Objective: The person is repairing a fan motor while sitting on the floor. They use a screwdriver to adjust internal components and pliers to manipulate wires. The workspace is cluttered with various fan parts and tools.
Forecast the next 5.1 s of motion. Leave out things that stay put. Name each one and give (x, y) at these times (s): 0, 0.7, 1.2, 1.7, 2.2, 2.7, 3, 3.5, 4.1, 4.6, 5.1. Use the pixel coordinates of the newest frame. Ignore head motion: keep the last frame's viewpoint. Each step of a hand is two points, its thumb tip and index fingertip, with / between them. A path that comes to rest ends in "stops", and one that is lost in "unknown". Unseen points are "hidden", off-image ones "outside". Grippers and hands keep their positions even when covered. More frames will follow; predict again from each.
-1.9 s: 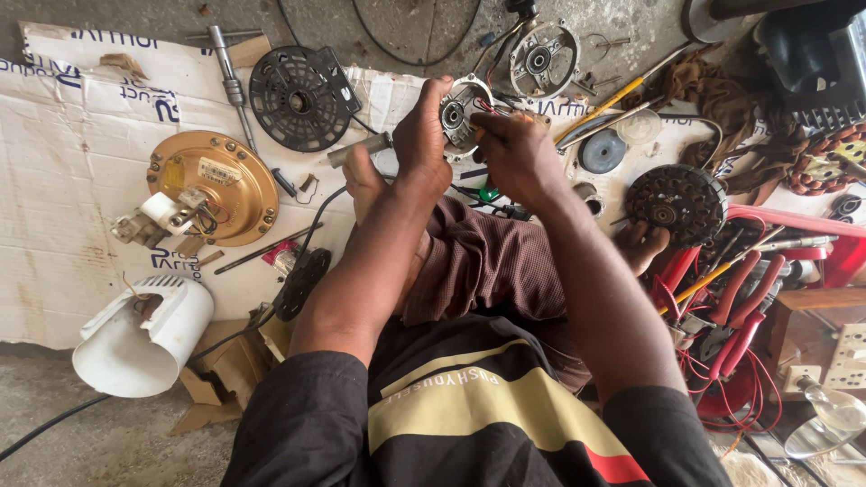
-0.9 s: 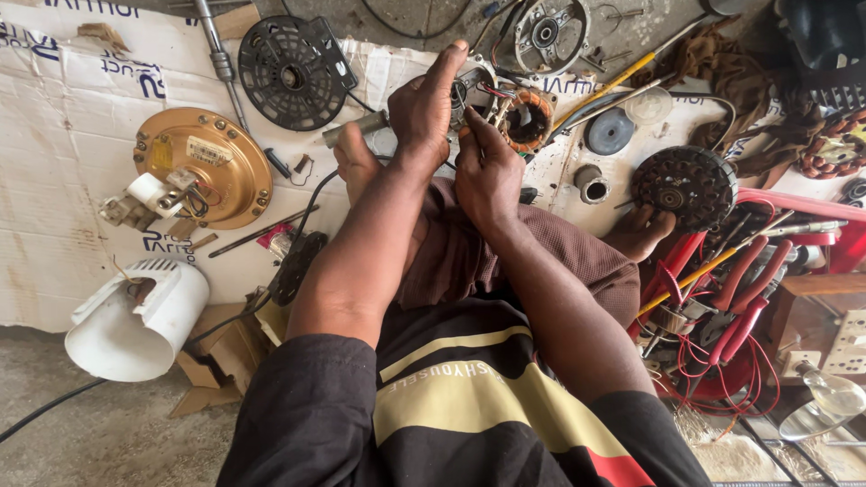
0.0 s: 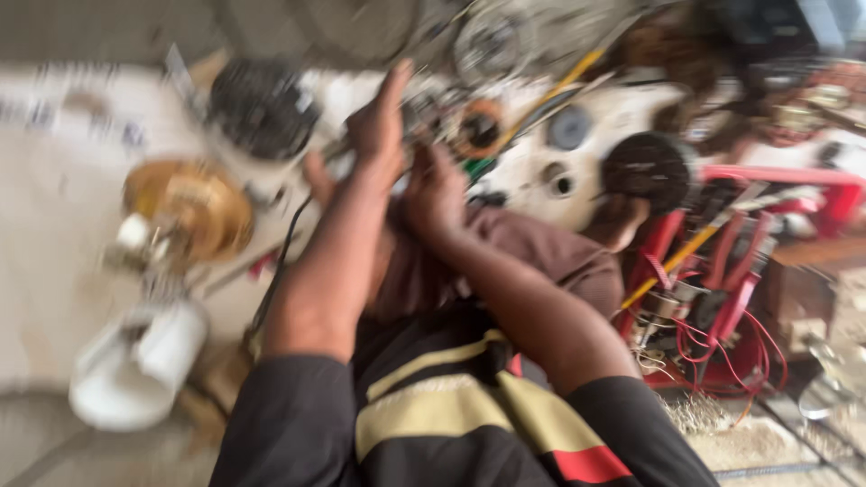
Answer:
small yellow-handled screwdriver: (423, 148) (445, 144) (424, 144) (423, 149) (426, 154) (435, 158) (430, 157) (428, 153) (434, 139) (434, 135) (433, 127)
left hand: (400, 74)/(405, 81) (421, 63)/(412, 79) (418, 61)/(399, 112) (417, 68)/(402, 114) (420, 68)/(403, 113) (415, 67)/(391, 110) (417, 68)/(404, 104) (422, 72)/(405, 108) (391, 59)/(392, 118) (386, 52)/(391, 106) (386, 48)/(395, 109)
right hand: (419, 162)/(416, 148) (442, 156)/(437, 132) (427, 151)/(426, 133) (426, 157)/(422, 134) (422, 156)/(424, 135) (442, 161)/(437, 154) (436, 157)/(430, 151) (429, 153)/(428, 144) (438, 138)/(434, 128) (440, 129)/(440, 131) (441, 135)/(437, 121)

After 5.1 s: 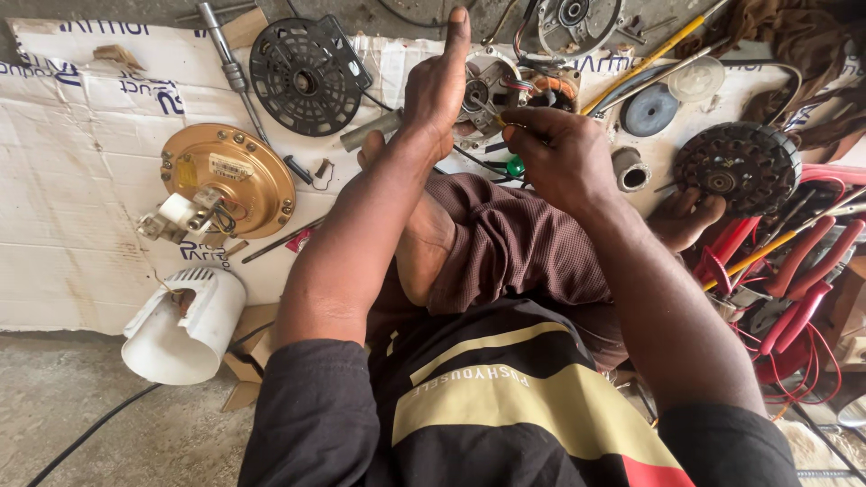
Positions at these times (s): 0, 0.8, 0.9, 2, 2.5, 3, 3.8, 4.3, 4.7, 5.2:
silver motor end cover: (483, 91) (482, 94) (483, 92) (482, 95) (480, 92) (483, 96) (488, 100) (484, 100) (478, 106) (480, 110)
left hand: (459, 17)/(458, 87) (477, 25)/(452, 90) (481, 30)/(453, 95) (483, 31)/(453, 86) (481, 32)/(448, 91) (484, 34)/(463, 83) (491, 47)/(466, 90) (484, 48)/(465, 82) (481, 56)/(476, 85) (484, 59)/(478, 82)
right hand: (511, 132)/(508, 112) (489, 115)/(486, 110) (492, 119)/(490, 112) (501, 119)/(498, 108) (484, 125)/(480, 109) (489, 139)/(490, 115) (492, 130)/(490, 107) (493, 132)/(490, 117) (494, 138)/(490, 122) (514, 132)/(504, 134)

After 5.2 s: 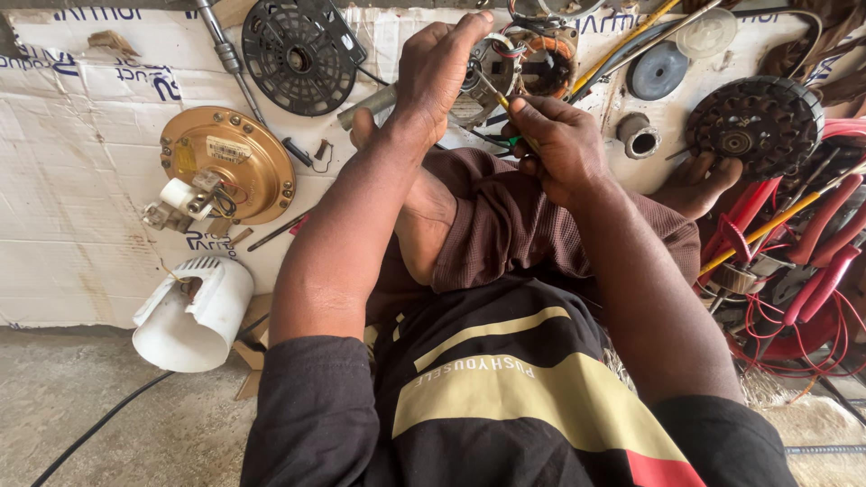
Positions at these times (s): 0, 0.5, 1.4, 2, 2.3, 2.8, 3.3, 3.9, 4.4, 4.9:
silver motor end cover: (480, 78) (484, 81) (478, 82) (478, 71) (482, 77) (476, 72) (489, 89) (489, 97) (498, 86) (499, 91)
small yellow-handled screwdriver: (506, 106) (507, 110) (504, 99) (482, 102) (481, 108) (471, 109) (525, 127) (517, 116) (494, 118) (532, 120)
left hand: (482, 22)/(477, 50) (486, 25)/(475, 55) (481, 23)/(466, 61) (469, 13)/(461, 64) (472, 12)/(458, 69) (461, 12)/(454, 70) (476, 25)/(476, 60) (488, 50)/(484, 65) (496, 38)/(486, 68) (490, 33)/(484, 48)
right hand: (517, 101)/(507, 104) (525, 94)/(508, 101) (512, 101)/(500, 86) (486, 107)/(485, 86) (484, 108)/(485, 87) (474, 111)/(482, 89) (523, 129)/(520, 107) (524, 122)/(510, 102) (496, 118)/(503, 92) (533, 125)/(524, 104)

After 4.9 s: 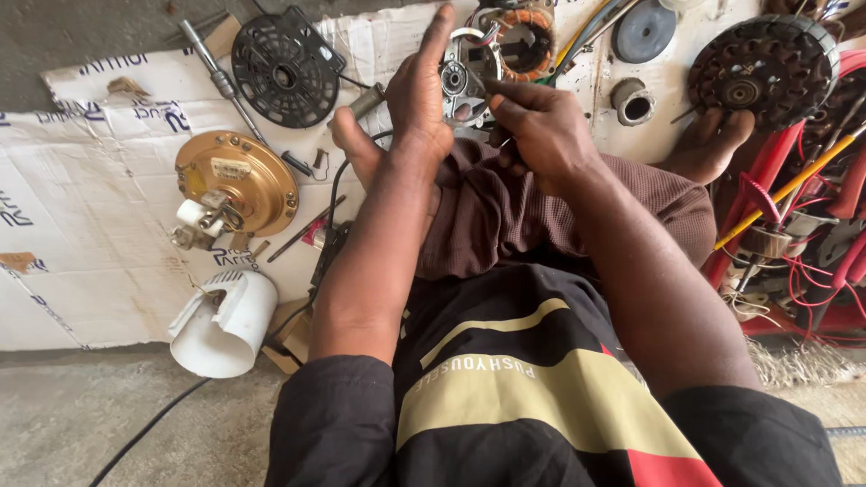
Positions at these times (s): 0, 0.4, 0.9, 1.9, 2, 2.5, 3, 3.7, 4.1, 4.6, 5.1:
small yellow-handled screwdriver: (492, 99) (478, 90) (460, 94) (482, 75) (482, 73) (468, 95) (475, 73) (478, 92) (481, 74) (459, 103) (493, 90)
left hand: (435, 20)/(446, 37) (432, 29)/(434, 48) (437, 22)/(445, 31) (433, 17)/(451, 36) (436, 29)/(452, 45) (428, 36)/(447, 42) (421, 55)/(443, 56) (432, 46)/(450, 52) (435, 42)/(453, 47) (424, 53)/(444, 47) (435, 41)/(452, 46)
right hand: (492, 104)/(485, 85) (483, 98)/(470, 83) (462, 97)/(460, 80) (486, 81)/(475, 66) (488, 74)/(478, 61) (466, 95)/(467, 81) (478, 78)/(477, 79) (481, 92)/(475, 84) (485, 79)/(477, 70) (455, 95)/(458, 78) (501, 100)/(500, 88)

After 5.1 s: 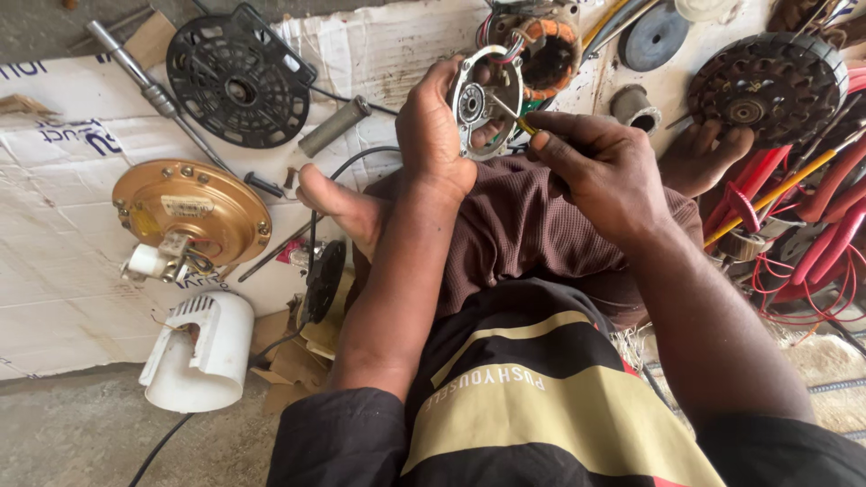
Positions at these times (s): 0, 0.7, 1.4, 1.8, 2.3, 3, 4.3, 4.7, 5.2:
silver motor end cover: (484, 101) (488, 101) (494, 99) (486, 103) (489, 103) (483, 103) (484, 77) (465, 103) (464, 92)
small yellow-handled screwdriver: (525, 126) (513, 122) (520, 128) (528, 114) (529, 115) (526, 111) (539, 96) (497, 112) (473, 120)
left hand: (450, 56)/(470, 62) (453, 64)/(474, 59) (463, 65)/(476, 71) (461, 72)/(473, 68) (464, 76)/(478, 70) (459, 73)/(474, 67) (462, 25)/(495, 21) (446, 39)/(461, 51) (437, 44)/(451, 50)
right hand: (538, 142)/(530, 119) (520, 124)/(505, 97) (525, 136)/(515, 114) (537, 118)/(518, 104) (547, 116)/(527, 117) (544, 113)/(523, 105) (548, 96)/(520, 77) (506, 116)/(490, 110) (473, 122)/(467, 107)

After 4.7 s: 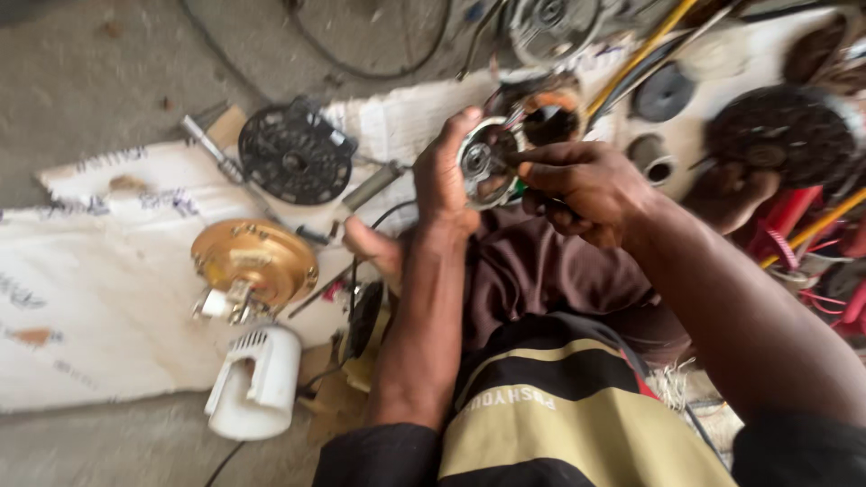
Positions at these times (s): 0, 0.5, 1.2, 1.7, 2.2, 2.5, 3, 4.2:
silver motor end cover: (487, 161) (486, 151) (497, 155) (498, 158) (500, 156) (496, 154) (501, 148) (496, 155)
small yellow-handled screwdriver: (518, 166) (495, 175) (534, 180) (538, 175) (516, 169) (510, 171) (513, 172) (530, 181)
left hand: (464, 110)/(480, 116) (457, 115)/(472, 117) (456, 124)/(480, 123) (459, 127)/(486, 126) (468, 102)/(498, 117) (484, 107)/(496, 114) (481, 105)/(492, 101) (485, 103)/(499, 109)
right hand: (526, 171)/(512, 164) (494, 179)/(490, 163) (533, 198)/(526, 170) (539, 188)/(526, 165) (522, 172)/(501, 155) (515, 180)/(506, 157) (514, 189)/(508, 164) (541, 198)/(534, 179)

